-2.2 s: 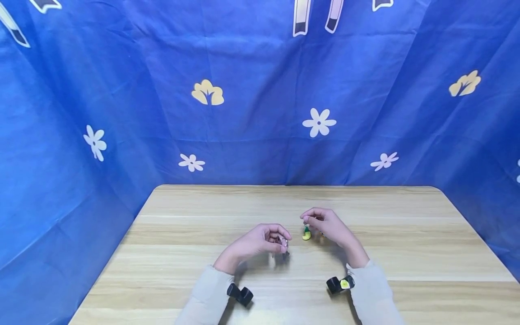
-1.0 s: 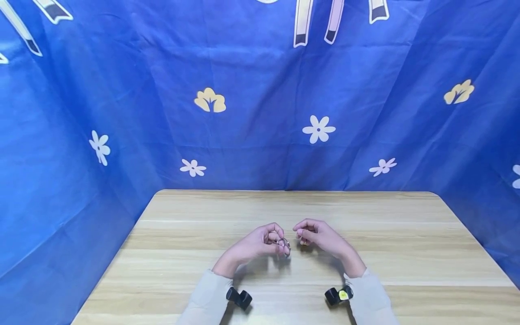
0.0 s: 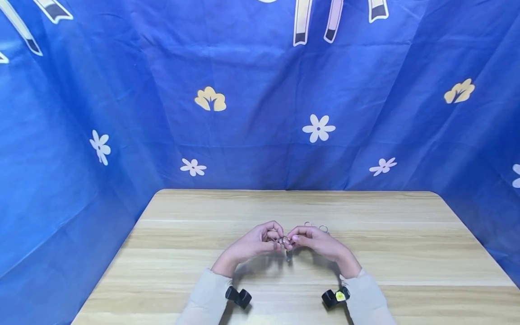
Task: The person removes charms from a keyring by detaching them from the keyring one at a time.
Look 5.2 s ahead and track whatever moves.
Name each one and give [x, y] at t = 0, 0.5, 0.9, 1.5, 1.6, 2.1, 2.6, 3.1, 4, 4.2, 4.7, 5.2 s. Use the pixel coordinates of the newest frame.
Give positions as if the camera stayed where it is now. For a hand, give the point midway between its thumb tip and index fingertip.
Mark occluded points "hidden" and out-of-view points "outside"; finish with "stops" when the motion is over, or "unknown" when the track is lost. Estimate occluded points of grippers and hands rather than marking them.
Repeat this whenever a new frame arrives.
gray-blue figure charm: [288, 254] [299, 254] [299, 259] [292, 255] [294, 255] [299, 254] hidden hidden hidden hidden hidden hidden
right hand: [276, 241] [278, 243] [279, 248] [278, 249] [278, 250] [279, 249] [279, 246] [279, 245] [281, 252] [281, 250] [282, 252] [278, 250]

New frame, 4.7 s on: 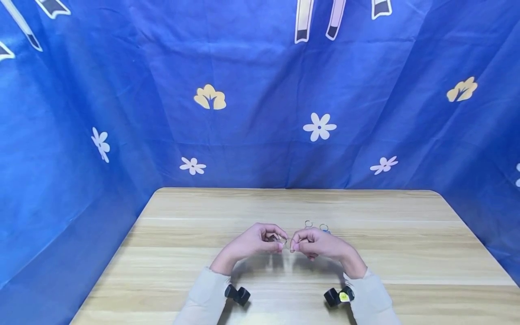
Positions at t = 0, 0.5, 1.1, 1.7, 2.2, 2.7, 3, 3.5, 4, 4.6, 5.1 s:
gray-blue figure charm: hidden hidden hidden hidden hidden hidden hidden hidden [303, 253] [293, 253] [292, 244]
left hand: [272, 244] [269, 244] [272, 241] [272, 242] [273, 246] [271, 246] [262, 238] [265, 238] [266, 237] [267, 243] [258, 237]
right hand: [282, 251] [278, 249] [278, 244] [279, 245] [277, 249] [278, 250] [276, 252] [279, 243] [283, 241] [279, 244] [275, 231]

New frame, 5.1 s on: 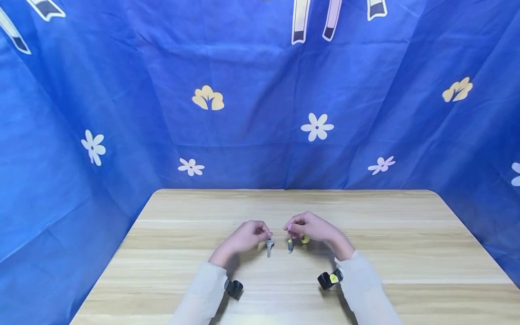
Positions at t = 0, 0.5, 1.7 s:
silver key on keyring: [270, 246] [270, 241] [273, 233]

